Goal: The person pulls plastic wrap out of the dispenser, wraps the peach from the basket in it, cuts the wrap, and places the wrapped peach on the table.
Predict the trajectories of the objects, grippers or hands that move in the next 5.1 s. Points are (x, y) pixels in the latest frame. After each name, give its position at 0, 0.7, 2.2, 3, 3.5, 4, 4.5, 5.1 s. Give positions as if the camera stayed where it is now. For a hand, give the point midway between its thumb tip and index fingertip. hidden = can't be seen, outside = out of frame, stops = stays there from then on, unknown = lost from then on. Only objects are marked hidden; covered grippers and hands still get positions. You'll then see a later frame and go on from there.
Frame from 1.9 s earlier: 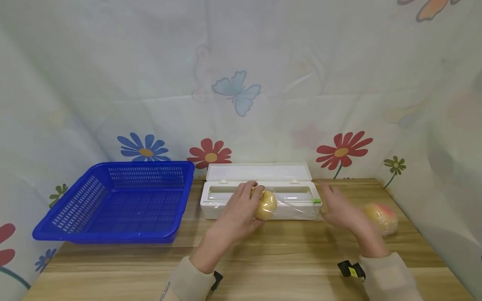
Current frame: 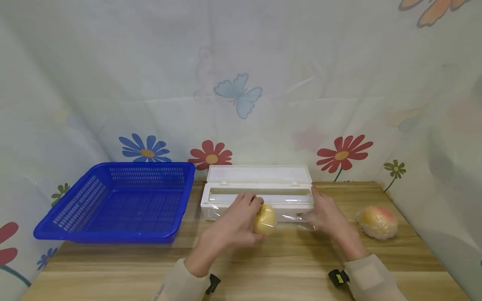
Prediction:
yellow-red peach: (264, 219) (262, 240) (262, 269) (261, 274) (261, 286) (262, 293) (260, 290) (260, 280)
clear plastic wrap sheet: (283, 218) (279, 231) (272, 238) (268, 239) stops
left hand: (267, 219) (267, 238) (264, 270) (266, 275) (263, 285) (264, 294) (262, 292) (265, 275)

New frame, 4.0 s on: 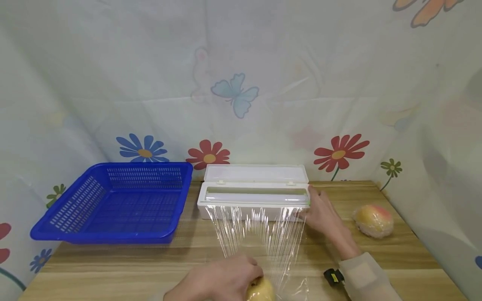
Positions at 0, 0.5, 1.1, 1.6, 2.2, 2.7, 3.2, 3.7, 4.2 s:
yellow-red peach: (260, 292) (258, 289) (257, 279) (258, 273) (259, 264) (259, 255) (258, 246) (259, 241) (259, 240)
clear plastic wrap sheet: (261, 242) (260, 241) (263, 239) (269, 241) (271, 240) (274, 237) (276, 235) stops
left hand: (262, 293) (259, 291) (262, 274) (263, 262) (268, 262) (267, 248) (266, 237) (265, 241) (263, 238)

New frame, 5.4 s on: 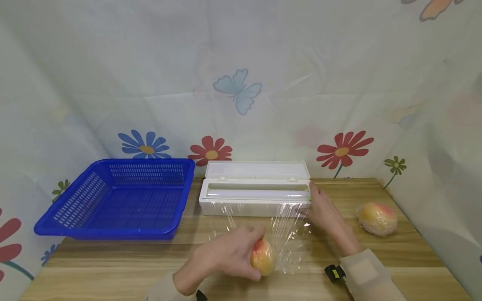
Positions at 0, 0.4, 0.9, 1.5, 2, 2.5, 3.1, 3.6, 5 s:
yellow-red peach: (261, 257) (260, 268) (261, 281) (257, 276) (256, 269) (255, 263) (255, 256) (253, 252) (254, 242)
clear plastic wrap sheet: (275, 234) (270, 233) (266, 237) (267, 237) (266, 236) (261, 231) (257, 231) stops
left hand: (261, 258) (262, 266) (264, 278) (261, 271) (261, 257) (258, 252) (252, 252) (244, 246) (235, 235)
right hand: (306, 192) (306, 192) (309, 193) (307, 191) (306, 197) (267, 260) (268, 253) (274, 244) (284, 235)

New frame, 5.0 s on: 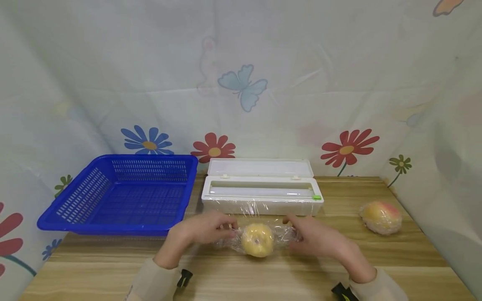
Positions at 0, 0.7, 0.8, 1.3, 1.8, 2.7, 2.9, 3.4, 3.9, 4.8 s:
yellow-red peach: (258, 240) (253, 235) (253, 234) (257, 228) stops
clear plastic wrap sheet: (259, 228) (258, 224) (257, 223) (253, 225) (264, 223) (280, 229) (282, 229) (288, 225) (310, 227) (310, 227)
left hand: (239, 233) (239, 227) (239, 226) (240, 223) (258, 220) (259, 220) (258, 219) (266, 214) (283, 203) (315, 197)
right hand: (287, 234) (265, 237) (264, 236) (266, 228) (266, 224) (291, 200) (310, 191) (312, 194) stops

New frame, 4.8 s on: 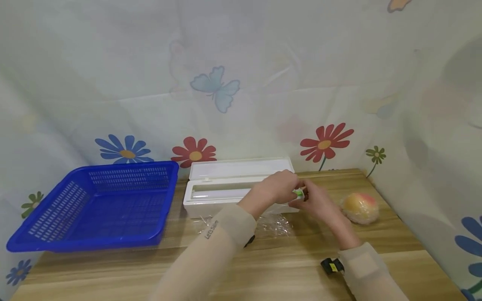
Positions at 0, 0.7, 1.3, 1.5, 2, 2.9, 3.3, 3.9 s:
green slide cutter: (299, 192) hidden hidden hidden hidden hidden (232, 196) (215, 198)
left hand: (296, 193) (304, 190) (295, 190) (295, 189) (276, 190) (247, 191) (232, 193) (220, 196)

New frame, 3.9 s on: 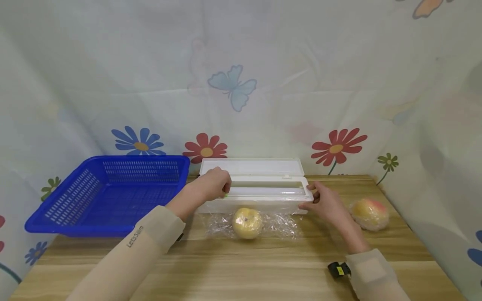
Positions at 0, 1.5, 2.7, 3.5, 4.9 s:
yellow-red peach: (247, 223) (247, 223) (251, 222) (253, 226) (254, 233)
clear plastic wrap sheet: (255, 224) (255, 224) (270, 227) (268, 225) (255, 234)
green slide cutter: (224, 195) hidden (197, 196) stops
left hand: (230, 194) (206, 189) (254, 222) (255, 223) (256, 213)
right hand: (305, 196) (304, 196) (306, 197) (276, 216) (258, 229)

